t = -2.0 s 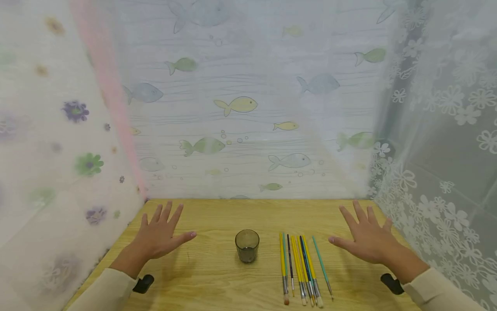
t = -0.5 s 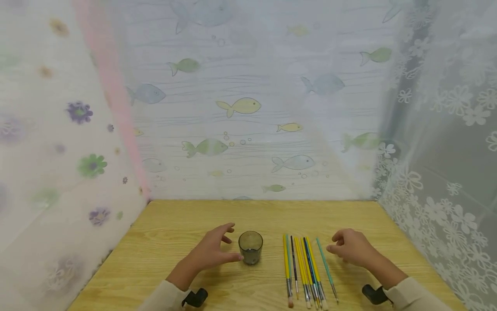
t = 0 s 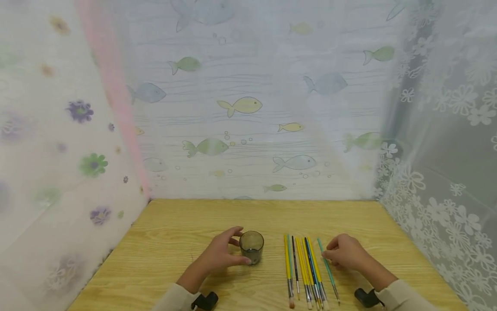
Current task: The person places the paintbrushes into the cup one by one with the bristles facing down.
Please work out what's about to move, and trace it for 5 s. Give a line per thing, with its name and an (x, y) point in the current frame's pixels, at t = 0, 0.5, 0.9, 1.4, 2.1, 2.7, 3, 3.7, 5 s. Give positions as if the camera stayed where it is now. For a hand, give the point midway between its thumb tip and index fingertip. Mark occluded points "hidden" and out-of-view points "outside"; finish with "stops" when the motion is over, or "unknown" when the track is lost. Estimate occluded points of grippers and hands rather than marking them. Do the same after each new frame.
teal paintbrush: (328, 270) (327, 270) (327, 269) (324, 263) (312, 244) (300, 226) (297, 218) (280, 215) (263, 232)
right hand: (321, 254) (318, 257) (320, 257) (319, 250) (307, 226) (298, 212) (297, 205) (283, 207) (262, 227)

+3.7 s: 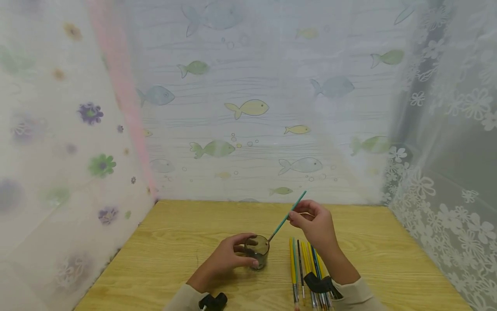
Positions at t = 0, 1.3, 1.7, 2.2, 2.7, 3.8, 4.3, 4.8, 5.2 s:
teal paintbrush: (286, 219) (268, 236) stops
right hand: (289, 211) (268, 230) (267, 230) (268, 230) (270, 228) (294, 231) (309, 238) (316, 243) (316, 251)

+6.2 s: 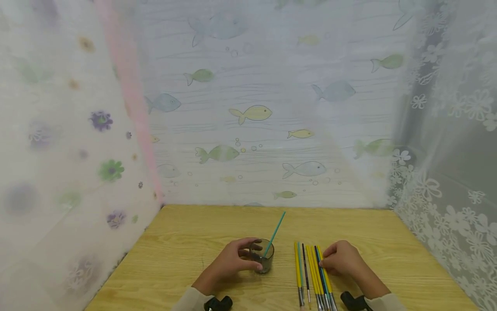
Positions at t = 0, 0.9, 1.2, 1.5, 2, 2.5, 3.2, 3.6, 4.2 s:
thick yellow paintbrush: (328, 278) (329, 275) (328, 271) (327, 262) (321, 248) (310, 235) (301, 219) (296, 221) (285, 230)
right hand: (319, 261) (321, 256) (320, 251) (319, 242) (316, 231) (310, 218) (306, 210) (300, 213) (289, 221)

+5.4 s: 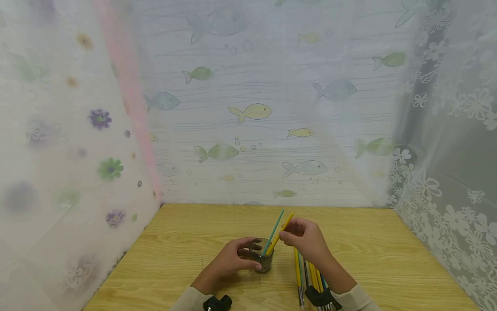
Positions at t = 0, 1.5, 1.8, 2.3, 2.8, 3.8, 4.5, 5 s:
right hand: (278, 232) (293, 227) (300, 229) (310, 237) (318, 244) (316, 259) stops

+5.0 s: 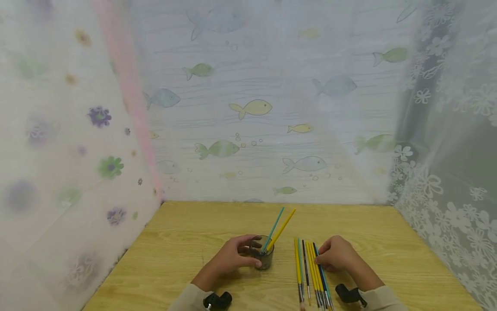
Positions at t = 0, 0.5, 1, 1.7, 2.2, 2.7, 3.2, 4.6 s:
thin teal paintbrush: (325, 276) (325, 276) (325, 277) (326, 277) (330, 277) (330, 277) (330, 275) (310, 241)
right hand: (314, 259) (315, 261) (315, 262) (319, 258) (320, 261) (322, 260) (323, 254) (310, 220)

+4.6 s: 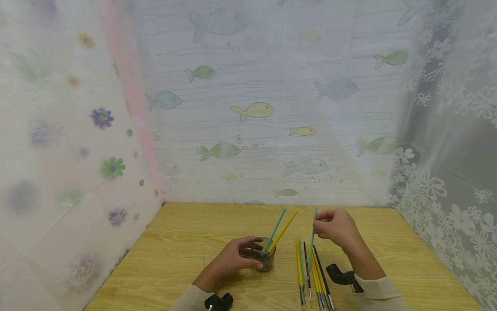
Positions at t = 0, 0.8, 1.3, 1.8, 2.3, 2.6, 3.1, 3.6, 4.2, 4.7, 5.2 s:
thin teal paintbrush: (312, 243) (299, 224) (288, 226) (280, 231) (273, 238) (272, 239) (273, 239) (278, 240) stops
right hand: (312, 222) (302, 210) (295, 212) (286, 217) (276, 226) (274, 229) (274, 230) (281, 224) (290, 221) (302, 222) (308, 226)

